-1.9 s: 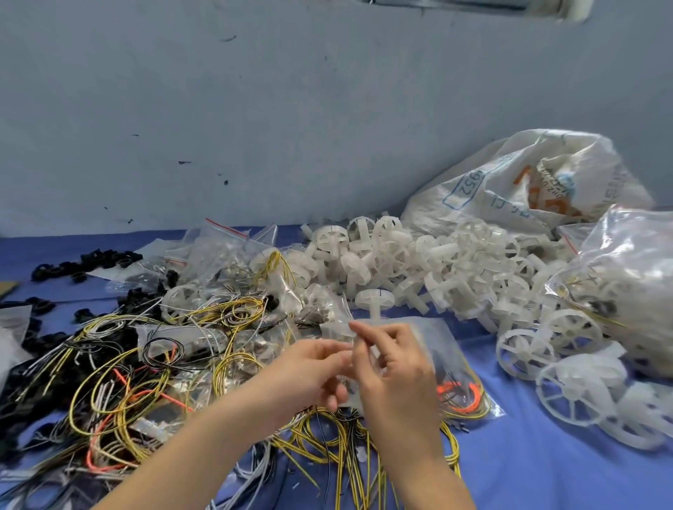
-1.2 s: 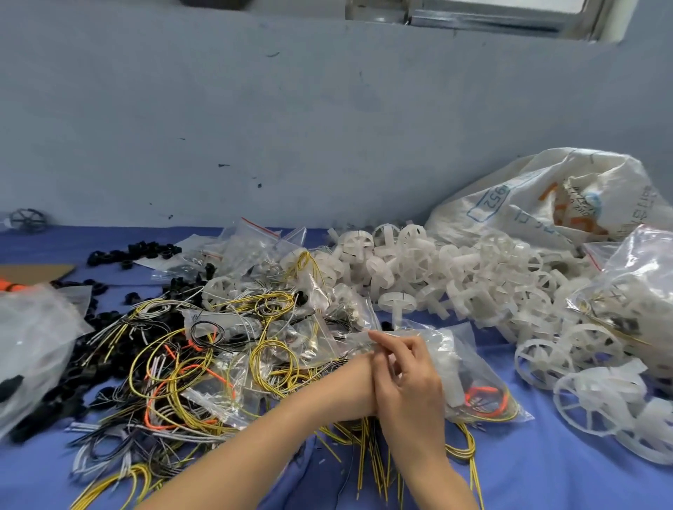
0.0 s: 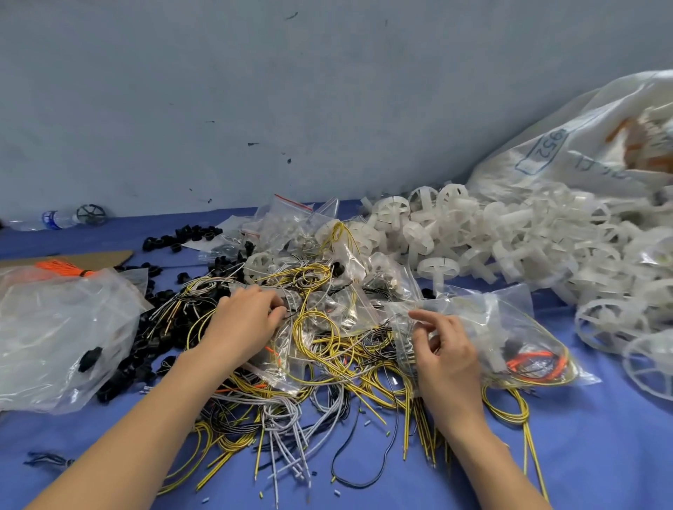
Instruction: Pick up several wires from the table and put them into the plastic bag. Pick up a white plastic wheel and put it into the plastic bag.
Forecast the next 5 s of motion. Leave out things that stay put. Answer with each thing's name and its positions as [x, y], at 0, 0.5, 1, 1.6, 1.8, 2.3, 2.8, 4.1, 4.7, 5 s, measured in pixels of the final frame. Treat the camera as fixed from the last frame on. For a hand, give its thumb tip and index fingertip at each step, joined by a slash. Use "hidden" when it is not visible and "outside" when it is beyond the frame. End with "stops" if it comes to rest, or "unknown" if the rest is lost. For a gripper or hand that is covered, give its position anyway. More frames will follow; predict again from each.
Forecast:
small clear bag of metal parts: [351, 309] [351, 309] [351, 309] [351, 309] [351, 309] [351, 309] [351, 309] [350, 289] [350, 297] [368, 313]
left hand: [285, 304]/[280, 303] [415, 327]/[413, 339] [416, 329]/[438, 326] [374, 327]/[403, 307] [372, 331]/[400, 302] [373, 314]/[402, 288] [314, 292]/[330, 289] [352, 266]/[350, 264] [346, 275]/[380, 272] [349, 307]/[349, 303]
right hand: [418, 328]/[408, 315] [429, 323]/[425, 308] [423, 326]/[420, 311] [465, 374]/[447, 347] [425, 418]/[425, 367] [431, 392]/[435, 386] [386, 350]/[400, 319] [437, 337]/[435, 314] [387, 319]/[373, 308] [398, 320]/[377, 315]

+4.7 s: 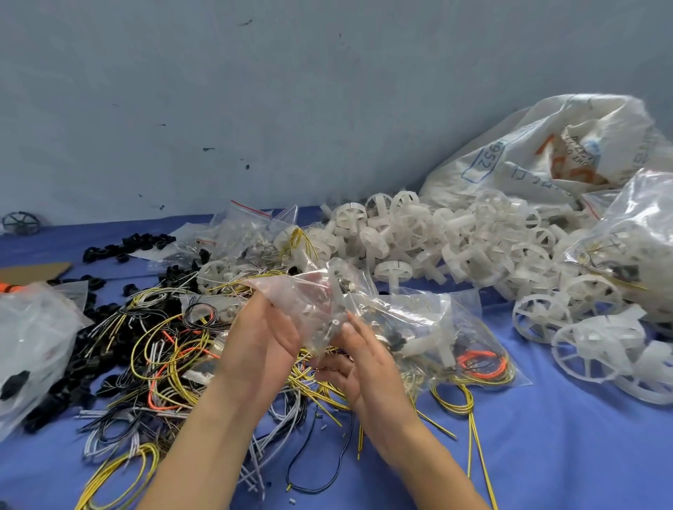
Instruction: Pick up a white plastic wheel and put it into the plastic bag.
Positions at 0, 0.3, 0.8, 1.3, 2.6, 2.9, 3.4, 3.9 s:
clear zip bag with orange wire and parts: [436, 336] [436, 336] [436, 336] [435, 336] [430, 334] [442, 283] [388, 327] [381, 340]
white plastic wheel: [433, 341] [433, 341] [433, 341] [433, 341] [433, 341] [457, 308] [393, 348] [397, 344]
small black plastic ring: [394, 341] [394, 341] [394, 341] hidden hidden [412, 304] [377, 363] [384, 375]
small clear bag of metal parts: [305, 303] [323, 317] [315, 322] [331, 343] hidden [414, 280] [360, 319] hidden
left hand: [296, 281]/[330, 277] [302, 312]/[302, 309] [321, 334]/[326, 327] [324, 340]/[323, 350] [349, 324]/[360, 309] [374, 227]/[368, 231] [329, 240]/[324, 231] [401, 228]/[384, 256]
right hand: [338, 323]/[327, 313] [349, 323]/[330, 319] [325, 345]/[332, 335] [367, 359]/[372, 340] [393, 363]/[397, 354] [505, 205]/[487, 217] [443, 217]/[414, 235] [410, 213]/[398, 220]

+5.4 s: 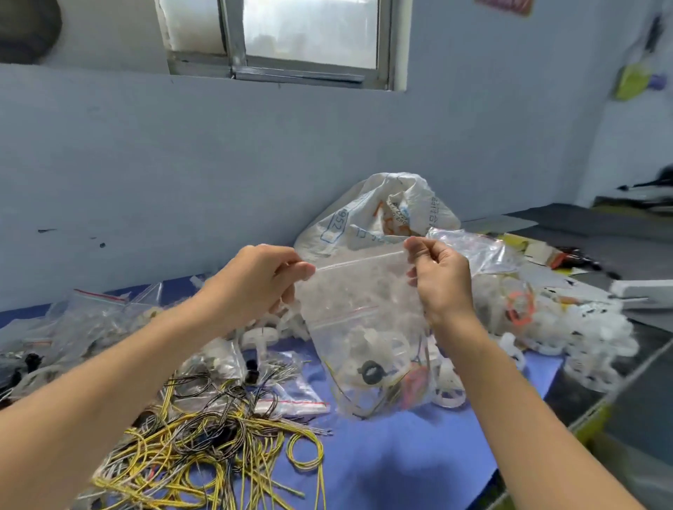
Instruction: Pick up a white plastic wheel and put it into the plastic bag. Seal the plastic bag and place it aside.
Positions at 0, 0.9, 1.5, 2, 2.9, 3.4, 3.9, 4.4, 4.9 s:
clear zip bag with orange wire and parts: [368, 334] [459, 258] [422, 264] stops
clear zip bag with red strip: hidden hidden hidden hidden outside outside outside [162, 436] [171, 442]
left hand: [310, 264]/[300, 284] [413, 242]/[414, 240] [247, 248]/[261, 250] outside outside outside outside [168, 344]/[187, 331] [194, 320]/[198, 333]
right hand: [411, 236]/[403, 244] [461, 202]/[459, 202] [243, 226]/[239, 227] outside outside outside [31, 337]/[22, 367] [196, 319]/[198, 355] [271, 317]/[252, 342]

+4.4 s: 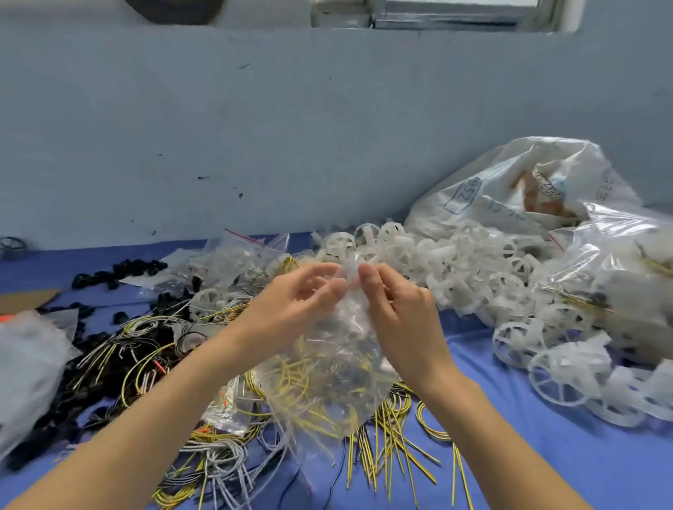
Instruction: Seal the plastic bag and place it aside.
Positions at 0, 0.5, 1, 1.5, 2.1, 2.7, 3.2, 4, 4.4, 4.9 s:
clear zip bag with red strip: [328, 368] [331, 375] [369, 385] [371, 422] [425, 395] [411, 391] [419, 356] [383, 340] [406, 340] [390, 361]
white plastic wheel: [380, 299] [380, 299] [380, 299] [380, 299] [367, 275] [289, 317] [341, 370] [334, 378] hidden hidden
left hand: [345, 284]/[348, 276] [361, 266]/[356, 280] [345, 299]/[337, 296] [370, 301]/[366, 300] [369, 284]/[368, 297] [290, 329]/[298, 345] [331, 372]/[335, 352] [315, 380]/[325, 372] [347, 371]/[357, 377] unknown
right hand: [367, 265]/[365, 300] [436, 277]/[404, 300] [444, 311]/[438, 302] [418, 324]/[406, 303] [333, 378]/[336, 371] [326, 426]/[334, 410] [360, 355]/[360, 361] [361, 350]/[350, 358] [339, 364]/[328, 367] [337, 377]/[325, 385]

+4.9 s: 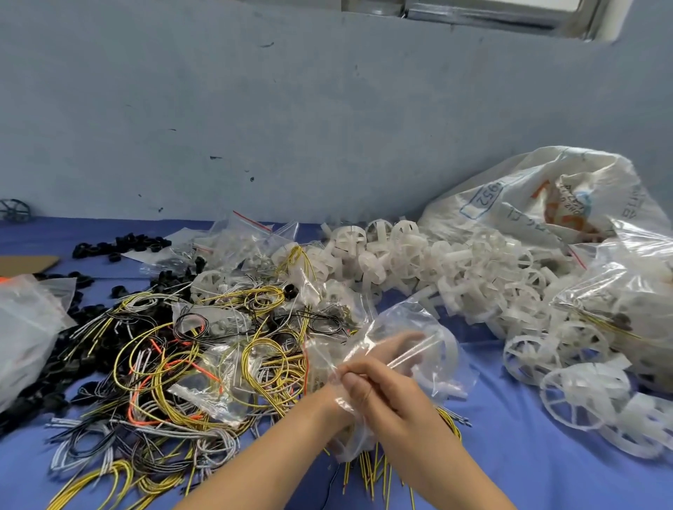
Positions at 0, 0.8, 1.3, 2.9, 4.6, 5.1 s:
clear zip bag with red strip: [400, 363] [399, 352] [410, 354] [428, 367] [429, 376] [427, 373]
white plastic wheel: [371, 266] [375, 269] [383, 270] [441, 373] [441, 379] [441, 379]
right hand: [344, 375]/[331, 382] [382, 332]/[369, 333] [365, 337]/[367, 338] [361, 347]/[352, 341] [351, 374]/[343, 364] [374, 353]/[364, 346]

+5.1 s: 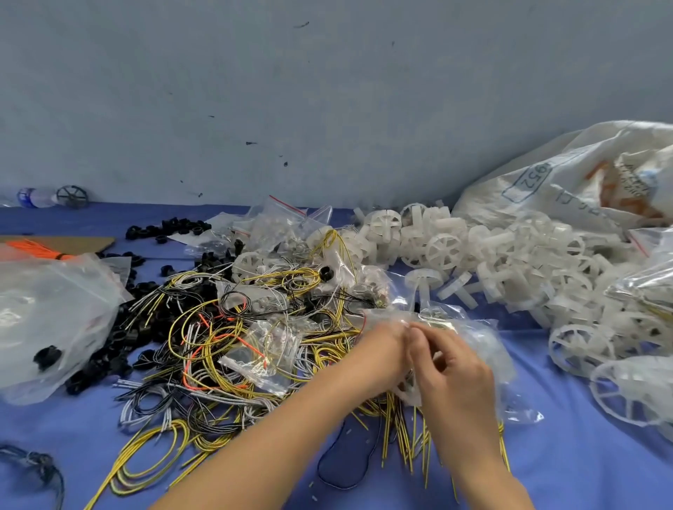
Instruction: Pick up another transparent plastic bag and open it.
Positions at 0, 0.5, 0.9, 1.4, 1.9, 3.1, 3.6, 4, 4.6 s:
clear zip bag with red strip: [468, 358] [425, 339] [427, 339] [440, 362] [418, 351] [447, 371] [444, 367] [440, 365] [438, 364]
white plastic wheel: [489, 358] [489, 365] [490, 370] [490, 376] hidden [477, 381] stops
coiled yellow wire: hidden hidden hidden [383, 356] [397, 352] [444, 356] stops
coiled black wire: hidden [348, 305] [360, 314] [332, 271] [313, 236] hidden hidden hidden hidden
left hand: [412, 336]/[422, 338] [375, 328]/[371, 332] [358, 317]/[358, 318] [310, 263]/[312, 269] [301, 255]/[302, 262] [197, 308]/[214, 305] [227, 297]/[236, 312] [201, 298]/[219, 301] [236, 297]/[237, 293]
right hand: [414, 335]/[403, 328] [474, 309]/[459, 304] [479, 307]/[463, 302] [412, 324]/[403, 320] [434, 310]/[420, 307] [387, 339]/[380, 336] [389, 345]/[381, 338] stops

